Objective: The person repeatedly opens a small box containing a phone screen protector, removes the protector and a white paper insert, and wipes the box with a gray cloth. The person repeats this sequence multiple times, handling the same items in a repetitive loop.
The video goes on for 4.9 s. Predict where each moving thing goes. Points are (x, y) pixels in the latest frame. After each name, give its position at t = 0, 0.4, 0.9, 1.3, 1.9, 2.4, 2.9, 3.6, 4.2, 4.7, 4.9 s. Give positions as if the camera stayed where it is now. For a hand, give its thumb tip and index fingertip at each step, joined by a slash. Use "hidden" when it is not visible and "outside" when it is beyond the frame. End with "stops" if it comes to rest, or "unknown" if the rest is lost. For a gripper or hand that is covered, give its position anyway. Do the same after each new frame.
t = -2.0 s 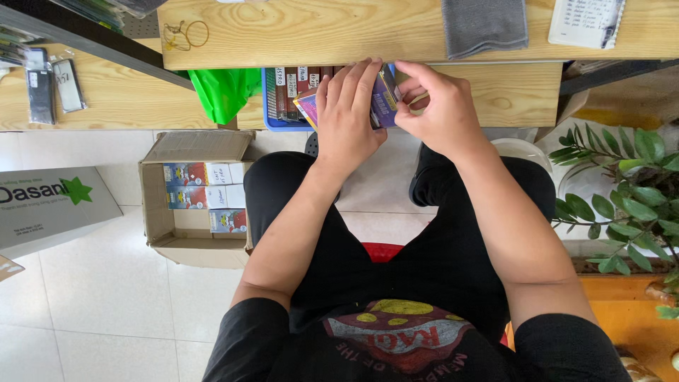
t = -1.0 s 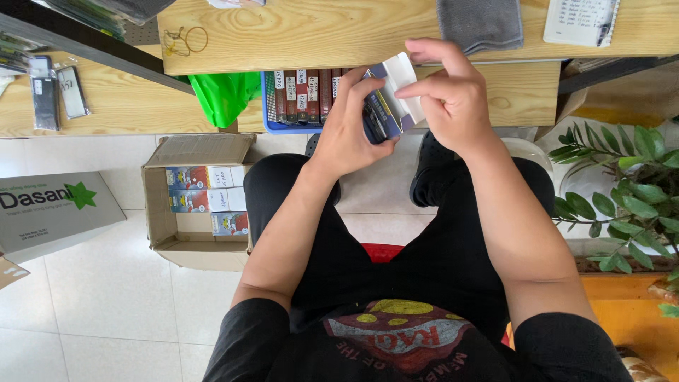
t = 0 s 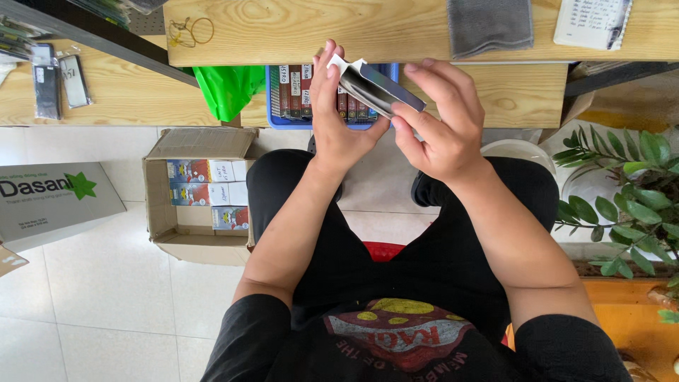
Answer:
purple screen protector box: (366, 91) (374, 92) (370, 98) (358, 99) (317, 62) (269, 35) (254, 42) (262, 35) stops
screen protector in translucent sleeve: hidden hidden hidden hidden hidden hidden hidden (376, 51) (355, 43) (355, 46) (349, 37)
white paper sleeve: hidden hidden hidden hidden (439, 33) (409, 62) (395, 88) (376, 61) (405, 45) (402, 53) (400, 54)
Weva tempered glass screen protector: hidden hidden hidden hidden hidden hidden hidden (378, 61) (405, 45) (402, 54) (400, 57)
left hand: (388, 104)/(334, 70) (388, 105)/(363, 63) (371, 125)/(382, 52) (374, 133)/(393, 61) (342, 82)/(285, 22) (303, 20)/(256, 4) (306, 1)/outside (381, 45)/(383, 20) (341, 40)/(354, 32) (343, 67)/(335, 42) (332, 59)/(317, 26)
right hand: (400, 116)/(396, 104) (405, 109)/(390, 95) (402, 106)/(393, 108) (402, 106)/(402, 109) (500, 28)/(501, 32) (470, 46)/(469, 47) (442, 57)/(436, 55) (388, 96)/(419, 41) (415, 70)/(421, 64) (415, 62)/(415, 63) (414, 66)/(415, 66)

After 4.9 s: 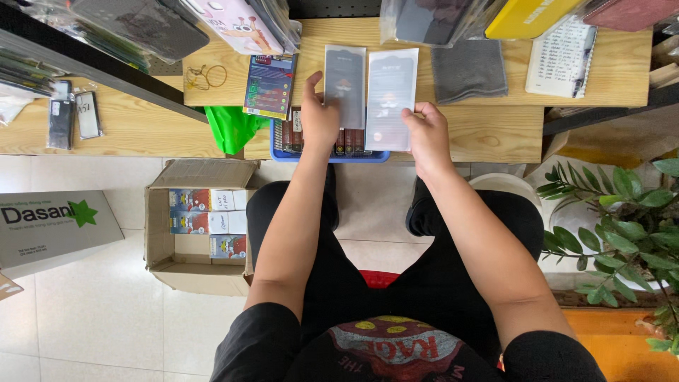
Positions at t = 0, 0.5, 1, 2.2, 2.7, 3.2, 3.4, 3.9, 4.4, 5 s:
screen protector in translucent sleeve: (346, 87) (354, 73) stops
white paper sleeve: (392, 100) (394, 96) (389, 96) (359, 115) (384, 158) (410, 193) (415, 205) (401, 217) (389, 191) (383, 178)
Weva tempered glass screen protector: (392, 102) (394, 98) (389, 97) (356, 93) (388, 118) (448, 122) (500, 110) (414, 153) (391, 161) (382, 155)
left hand: (331, 102)/(318, 74) (319, 100)/(295, 82) (321, 95)/(304, 81) (326, 85)/(390, 95) (367, 113)/(419, 127) (399, 164)/(448, 173) (410, 173)/(456, 185) (382, 132)/(443, 144) (365, 125)/(419, 130) (349, 123)/(404, 112)
right hand: (404, 109)/(404, 109) (407, 107)/(407, 104) (403, 107)/(404, 104) (370, 141)/(369, 137) (438, 115)/(423, 94) (508, 92)/(461, 68) (580, 69)/(537, 49) (459, 98)/(425, 90) (439, 89)/(426, 84) (442, 115)/(459, 126)

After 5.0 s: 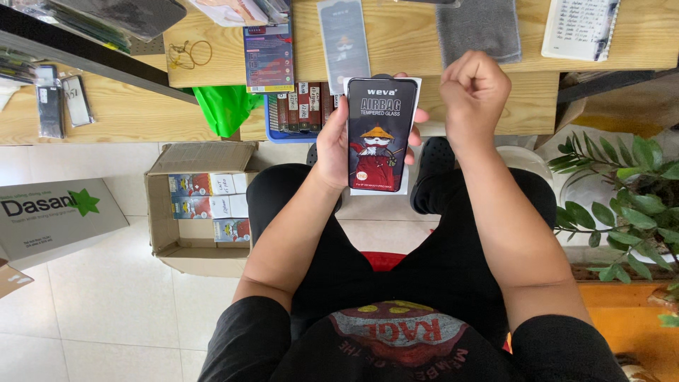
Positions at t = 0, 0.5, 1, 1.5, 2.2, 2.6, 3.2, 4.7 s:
white paper sleeve: (382, 159) (376, 159) (382, 162) (351, 126) (344, 128) (389, 141) (365, 125) (339, 122)
Weva tempered glass screen protector: (380, 134) (379, 129) (381, 128) (353, 104) (344, 99) (375, 118) (380, 119) (343, 106)
left hand: (342, 99)/(404, 83) (341, 97)/(401, 79) (351, 94)/(395, 93) (313, 69)/(369, 51) (303, 63)/(373, 68) (347, 80)/(394, 90) (357, 89)/(391, 82) (300, 69)/(348, 38)
right hand: (447, 85)/(466, 97) (455, 68)/(436, 71) (410, 126)/(403, 68) (368, 160)/(351, 109) (360, 179)/(330, 136) (406, 133)/(380, 80) (377, 130)/(365, 69) (359, 186)/(333, 138)

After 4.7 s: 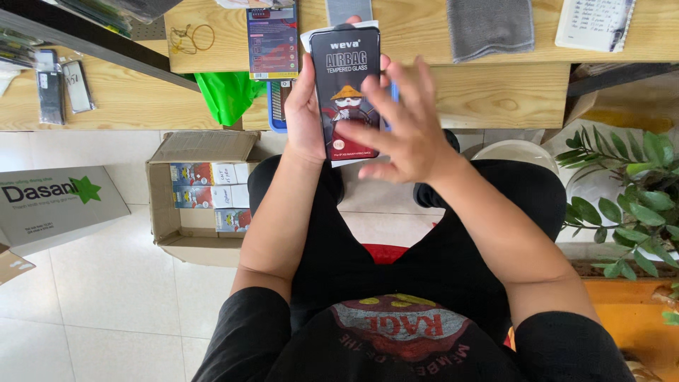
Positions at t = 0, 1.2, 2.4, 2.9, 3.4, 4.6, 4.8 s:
white paper sleeve: (344, 111) (340, 113) (327, 107) (351, 115) (377, 123) (384, 138) (383, 139)
Weva tempered glass screen protector: (348, 94) (343, 93) (323, 85) (348, 95) (374, 108) (391, 123) (386, 119)
left hand: (304, 55)/(355, 23) (301, 54)/(362, 40) (276, 47)/(346, 38) (307, 55)/(355, 29) (344, 67)/(383, 64) (367, 83)/(409, 62) (361, 80)/(402, 57)
right hand: (363, 177)/(338, 127) (362, 178)/(335, 125) (372, 173)/(346, 119) (377, 170)/(346, 116) (399, 136)/(389, 68) (396, 142)/(376, 70) (390, 139)/(365, 71)

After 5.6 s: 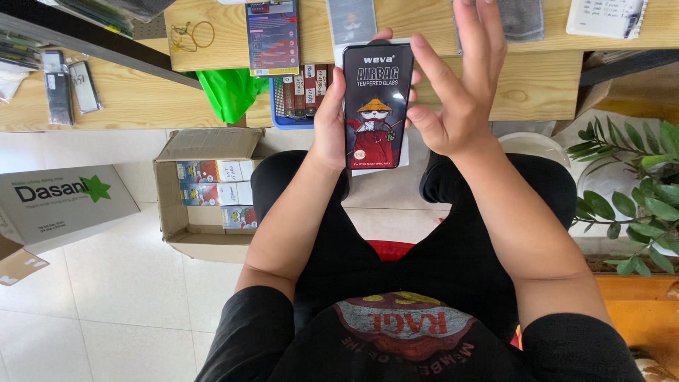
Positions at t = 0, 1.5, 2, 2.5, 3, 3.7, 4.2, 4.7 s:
white paper sleeve: (378, 111) (345, 107) (350, 108) (359, 113) (361, 113) (353, 115) (330, 89) (376, 112)
Weva tempered glass screen protector: (377, 106) (330, 68) (326, 66) (332, 71) (338, 74) (331, 73) (342, 69) (391, 109)
left hand: (336, 69)/(386, 34) (291, 34)/(343, 13) (280, 44)/(291, 14) (285, 52)/(303, 31) (295, 52)/(313, 39) (285, 52)/(306, 31) (303, 37)/(314, 13) (373, 80)/(399, 45)
right hand: (420, 115)/(413, 38) (384, 160)/(361, 97) (386, 150)/(368, 96) (371, 162)/(349, 110) (359, 171)/(334, 119) (365, 163)/(350, 109) (367, 169)/(343, 121) (416, 115)/(379, 73)

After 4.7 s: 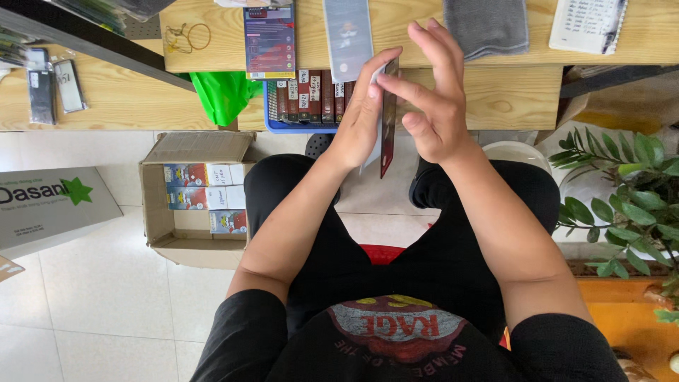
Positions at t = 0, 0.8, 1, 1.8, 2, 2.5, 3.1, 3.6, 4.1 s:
white paper sleeve: (375, 117) (386, 96) (385, 97) (346, 76) (350, 78) (356, 81) (359, 82) (362, 83) (365, 84)
Weva tempered glass screen protector: (389, 115) (397, 94) (396, 93) (459, 87) (453, 86) (446, 83) (442, 90) stops
left hand: (373, 86)/(397, 53) (410, 115)/(377, 44) (414, 117)/(377, 43) (347, 61)/(339, 26) (352, 64)/(345, 28) (356, 65)/(352, 30) (360, 67)/(356, 31) (375, 75)/(363, 35) (384, 79)/(368, 37)
right hand: (415, 120)/(378, 79) (412, 87)/(400, 47) (404, 92)/(390, 53) (527, 40)/(461, 3) (514, 36)/(453, 7) (501, 30)/(449, 5) (494, 41)/(445, 18) (488, 35)/(443, 14) (487, 36)/(439, 14)

